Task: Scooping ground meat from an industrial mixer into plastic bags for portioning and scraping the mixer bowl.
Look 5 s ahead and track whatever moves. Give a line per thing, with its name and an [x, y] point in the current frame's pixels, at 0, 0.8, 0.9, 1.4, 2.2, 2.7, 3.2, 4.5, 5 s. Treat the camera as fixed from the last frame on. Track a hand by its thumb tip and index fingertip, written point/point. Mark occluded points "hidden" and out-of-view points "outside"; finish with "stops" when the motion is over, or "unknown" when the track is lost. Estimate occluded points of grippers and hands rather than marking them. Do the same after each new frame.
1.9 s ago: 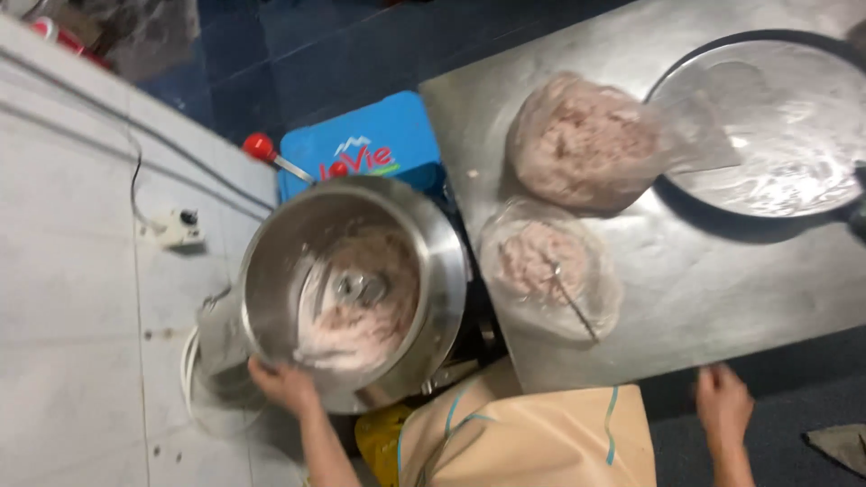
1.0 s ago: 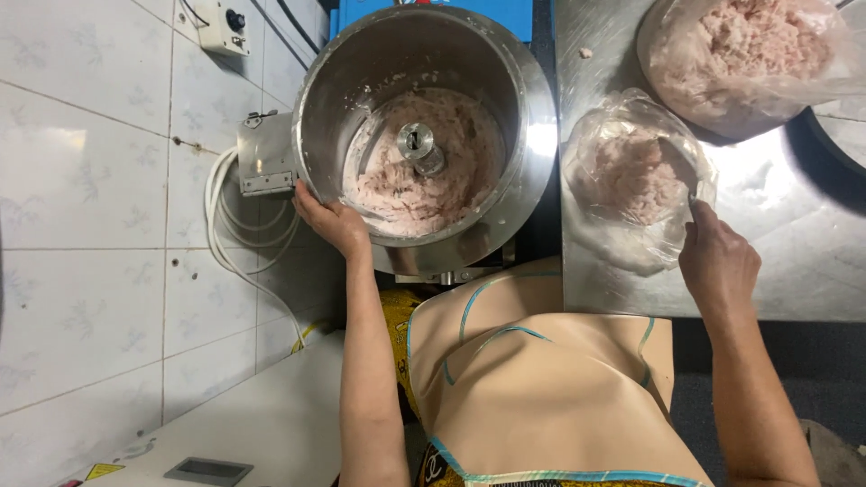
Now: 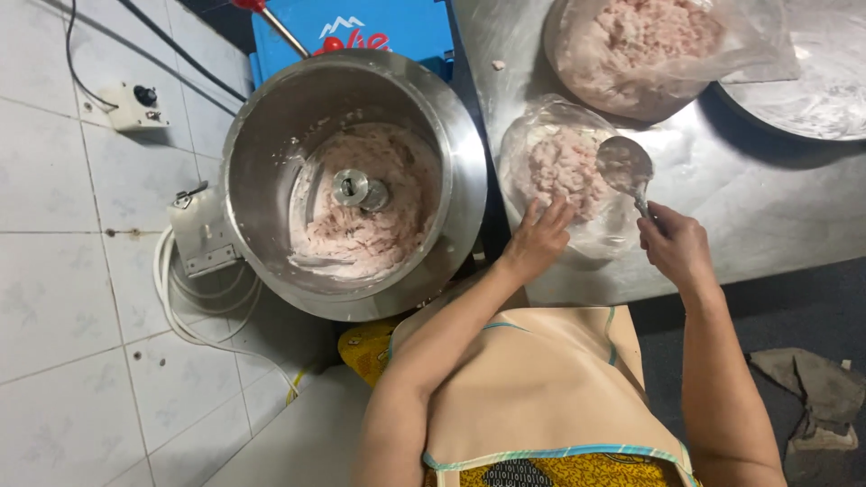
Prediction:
metal serving spoon: [636, 187] [621, 189] [611, 195] [599, 191] [620, 131] [352, 199] [354, 197] [378, 236] [357, 203]
left hand: [562, 232]/[560, 237] [547, 196]/[528, 173] [547, 173]/[533, 141] [533, 161]/[533, 116] [446, 178]/[455, 144] [273, 211]/[250, 189] [256, 221]/[231, 202] [245, 220]/[232, 202] [235, 228]/[211, 207]
right hand: [644, 219]/[637, 211] [634, 229]/[634, 210] [628, 232]/[627, 212] [621, 229]/[617, 212] [631, 194]/[619, 176] [375, 225]/[359, 205] [358, 221]/[362, 223] [363, 237]/[366, 235] [354, 210]/[347, 207]

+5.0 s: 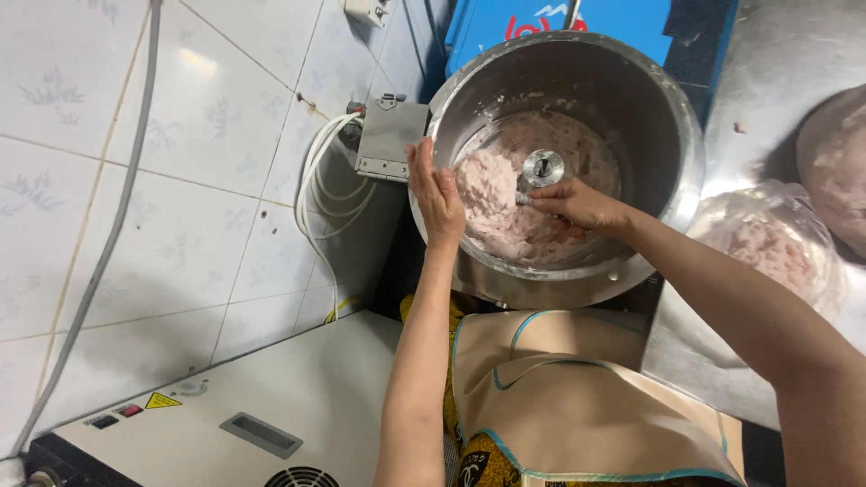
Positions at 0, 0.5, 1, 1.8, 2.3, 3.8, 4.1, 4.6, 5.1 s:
metal serving spoon: [521, 198] [576, 193] [801, 258] [774, 296] [808, 303] [765, 300] [769, 298] [830, 316] [825, 300]
smaller clear plastic bag of ground meat: [765, 257] [765, 257] [765, 257] [774, 283] [758, 282] [758, 281] [758, 281] [766, 285] [749, 281]
left hand: [442, 170]/[429, 140] [444, 171]/[431, 143] [570, 233]/[568, 206] [709, 284]/[723, 246] [726, 313]/[733, 312] [719, 138]/[717, 130] [699, 124]/[702, 126] [772, 263]/[800, 228] [737, 153]/[734, 141]
right hand: [536, 206]/[525, 199] [602, 204]/[581, 195] [826, 282]/[790, 279] [782, 317]/[777, 297] [831, 355]/[824, 332] [782, 347]/[778, 321] [790, 343]/[781, 321] [855, 360]/[844, 346] [841, 352]/[838, 335]

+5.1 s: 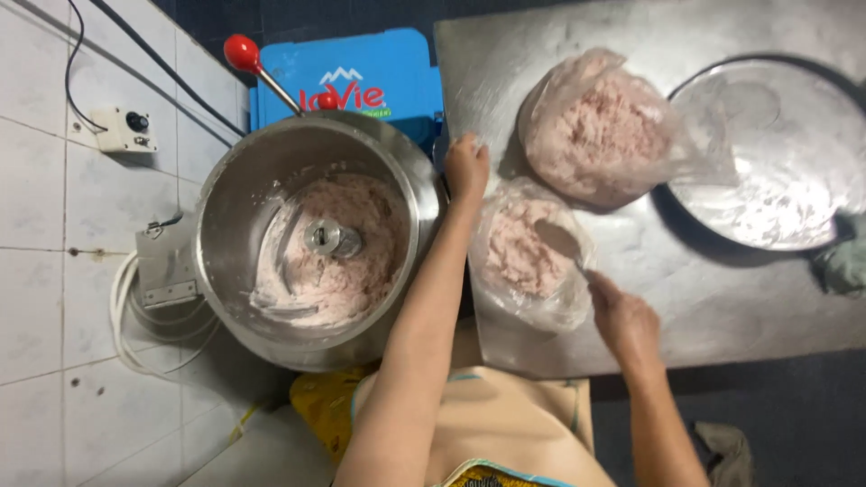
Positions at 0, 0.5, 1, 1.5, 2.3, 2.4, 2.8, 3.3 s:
metal serving spoon: [571, 253] [563, 261] [594, 255] [569, 253] [569, 266] [562, 251] [362, 202] [345, 173]
left hand: [485, 153]/[479, 145] [474, 147]/[478, 154] [523, 245]/[533, 237] [504, 185]/[505, 186] [439, 233]/[433, 189] [330, 229]/[315, 196] [240, 263]/[217, 242] [226, 262]/[210, 232]
right hand: [593, 291]/[591, 276] [585, 296]/[582, 277] [614, 304]/[615, 287] [590, 291]/[585, 272] [591, 299]/[589, 287] [585, 291]/[581, 279] [402, 217]/[403, 215] [361, 182]/[369, 183]

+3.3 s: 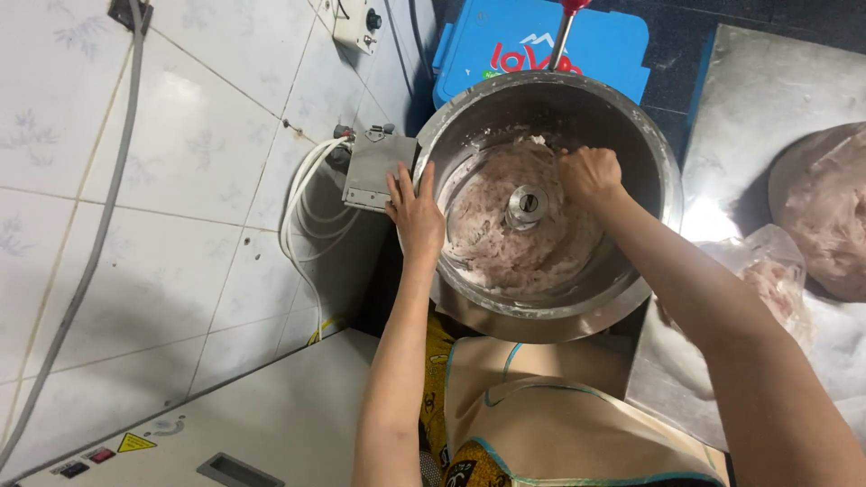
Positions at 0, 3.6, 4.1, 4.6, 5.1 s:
metal serving spoon: [558, 153] hidden hidden [508, 257] [514, 255]
left hand: [429, 199]/[431, 165] [432, 187]/[436, 155] [424, 180]/[432, 169] [425, 200]/[430, 175] [422, 198]/[429, 173]
right hand: [573, 168]/[575, 172] [476, 203]/[483, 198] [543, 231]/[550, 234] [529, 272]/[535, 272] [530, 253]/[517, 258]

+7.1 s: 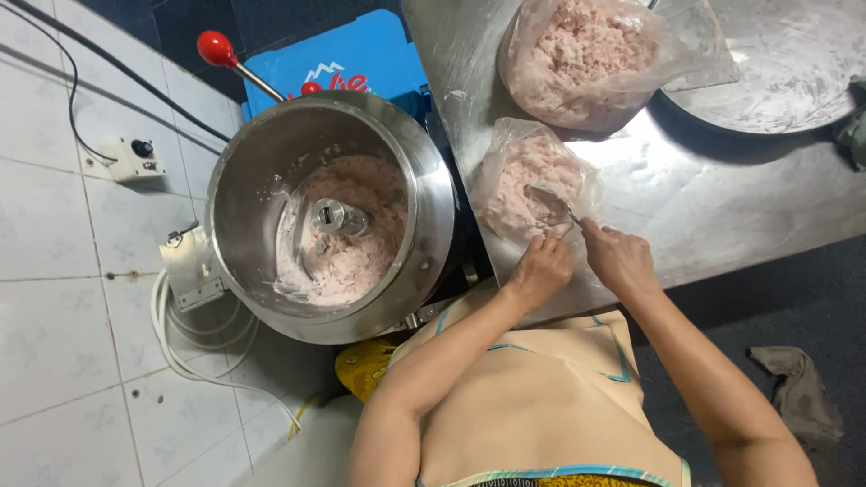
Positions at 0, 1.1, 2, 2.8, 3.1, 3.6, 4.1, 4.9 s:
metal serving spoon: [562, 206] hidden [320, 145] [303, 182] [298, 194] hidden hidden hidden
smaller clear plastic bag of ground meat: [534, 187] [544, 172] stops
left hand: [565, 256]/[563, 260] [159, 278]/[170, 272] [233, 230]/[209, 211] [237, 229]/[215, 211] [237, 231]/[214, 209] [236, 229]/[212, 207] stops
right hand: [589, 237]/[587, 235] [628, 128]/[625, 136] [365, 141]/[369, 141] [365, 167]/[375, 155] [336, 183]/[342, 179] [362, 244]/[370, 250] [377, 246]/[380, 250] [396, 247]/[409, 244]

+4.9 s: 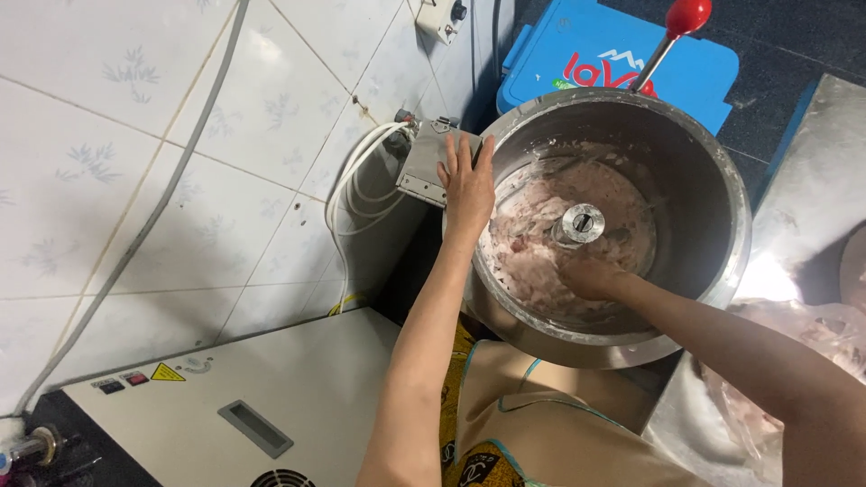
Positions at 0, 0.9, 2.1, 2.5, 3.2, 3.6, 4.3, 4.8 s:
metal serving spoon: hidden [598, 277] outside [836, 432] outside outside [848, 462] outside
smaller clear plastic bag of ground meat: [778, 365] [778, 365] [775, 383] [739, 356] [748, 357] [800, 408] [774, 385] [775, 385]
left hand: [488, 167]/[491, 141] [488, 159]/[491, 136] [790, 353]/[825, 351] [769, 331]/[820, 318] [793, 346]/[861, 312] [830, 421]/outside [773, 367]/[829, 329] [764, 372]/[829, 331]
right hand: [564, 282]/[577, 290] [610, 272]/[599, 280] outside [764, 432]/[768, 414] [813, 434]/[817, 444] outside [797, 473]/[837, 452] outside

